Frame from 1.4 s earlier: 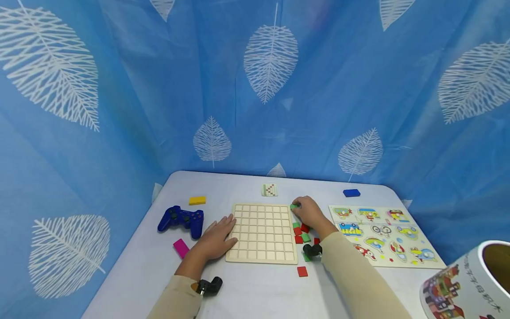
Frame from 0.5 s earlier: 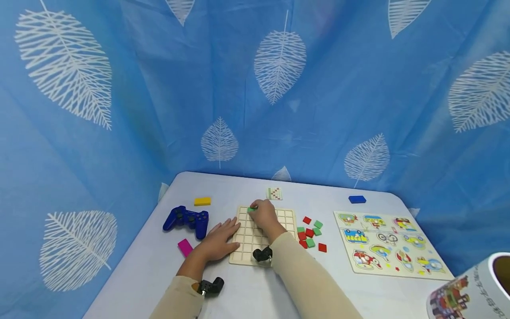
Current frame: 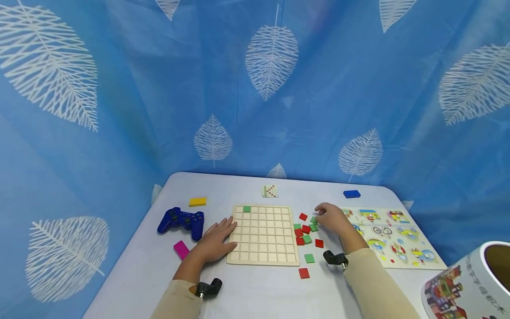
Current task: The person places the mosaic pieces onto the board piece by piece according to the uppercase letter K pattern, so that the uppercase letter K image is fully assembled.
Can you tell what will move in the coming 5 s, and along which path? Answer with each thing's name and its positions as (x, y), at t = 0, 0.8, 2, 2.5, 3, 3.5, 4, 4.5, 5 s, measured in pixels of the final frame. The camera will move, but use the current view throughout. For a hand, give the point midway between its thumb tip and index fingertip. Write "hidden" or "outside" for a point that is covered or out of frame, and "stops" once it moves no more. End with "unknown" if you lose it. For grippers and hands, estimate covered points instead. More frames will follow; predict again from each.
green square tile: (314, 220) (317, 223) (246, 215) stops
green square tile: (313, 228) (313, 228) (313, 228) (317, 232) (310, 224) (247, 223) stops
green square tile: (297, 226) (297, 226) (297, 226) (297, 226) (297, 226) (297, 226) (297, 226) (298, 226) (286, 219)
right hand: (314, 215) (319, 225) (248, 218) (315, 230) (308, 227) (249, 226) (268, 218) (300, 229) (286, 222)

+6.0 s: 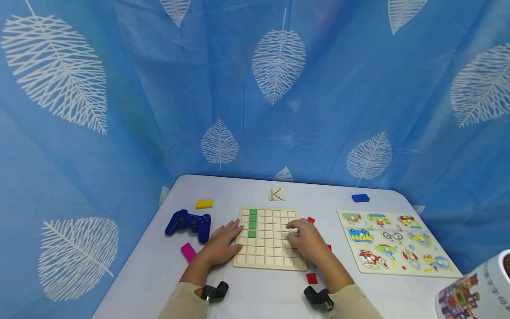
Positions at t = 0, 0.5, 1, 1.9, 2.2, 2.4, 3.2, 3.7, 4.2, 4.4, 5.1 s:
green square tile: (317, 248) (317, 249) (308, 237) (251, 241) stops
green square tile: hidden hidden hidden (316, 246) (316, 246) (317, 244) (320, 244) (269, 243) (250, 248) stops
right hand: (287, 235) (320, 253) (307, 241) (254, 245) (274, 239) (312, 241) (322, 247) (271, 245) (253, 252) (253, 252) (302, 245)

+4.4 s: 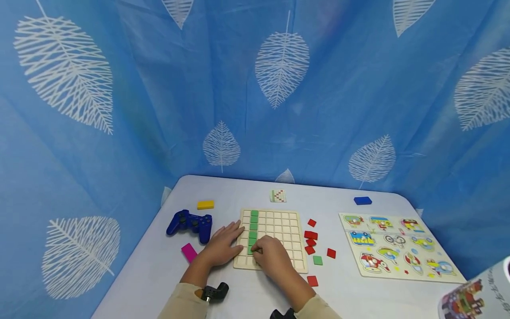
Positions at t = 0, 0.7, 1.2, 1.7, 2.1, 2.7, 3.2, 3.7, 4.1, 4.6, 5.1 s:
green square tile: (318, 261) (318, 261) (318, 261) (272, 256) (251, 259) stops
red square tile: (308, 234) (308, 234) (308, 234) (308, 234) (308, 234) (308, 234) (309, 233) (307, 228) (269, 224) (262, 226) (261, 234)
right hand: (254, 254) (304, 248) (321, 265) (277, 259) (256, 263) (253, 263) (308, 234) (307, 228) (269, 226) (262, 228) (261, 238)

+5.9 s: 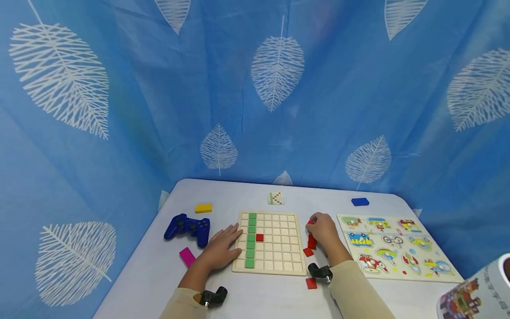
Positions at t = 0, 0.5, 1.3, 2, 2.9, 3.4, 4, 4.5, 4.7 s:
red square tile: (312, 222) (274, 228) (268, 231) stops
red square tile: (312, 238) (312, 238) (313, 239) (296, 224) (276, 224) stops
red square tile: (312, 245) (312, 245) (312, 245) (312, 245) (312, 247) (313, 248) (313, 239) (285, 216) (284, 217)
right hand: (311, 224) (273, 231) (310, 238) (298, 226) (288, 225) (311, 253) (313, 244) (285, 218) (284, 219)

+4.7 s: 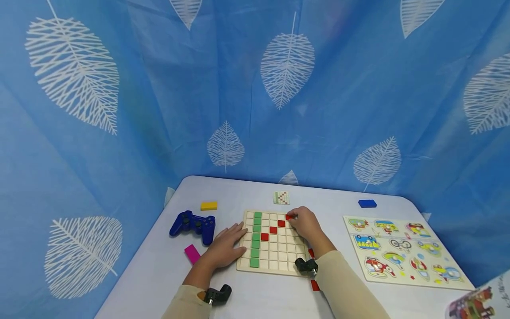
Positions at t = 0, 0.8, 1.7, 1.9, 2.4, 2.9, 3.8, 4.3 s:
red square tile: (312, 253) (314, 253) (274, 248) stops
red square tile: (336, 256) (336, 256) (336, 256) (336, 256) (336, 255) (336, 254) (285, 257) (285, 257)
right hand: (290, 219) (317, 257) (275, 252) (275, 252) (319, 245) (336, 257) (285, 262) (307, 269)

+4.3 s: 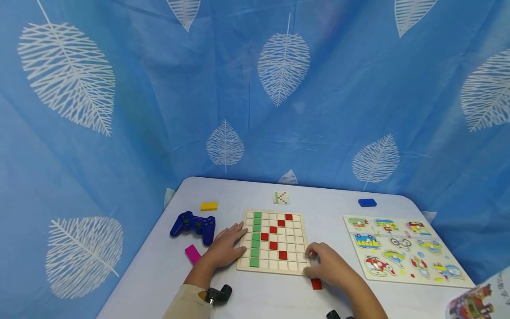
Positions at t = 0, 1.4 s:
red square tile: (316, 284) (294, 265)
right hand: (305, 266) (293, 271)

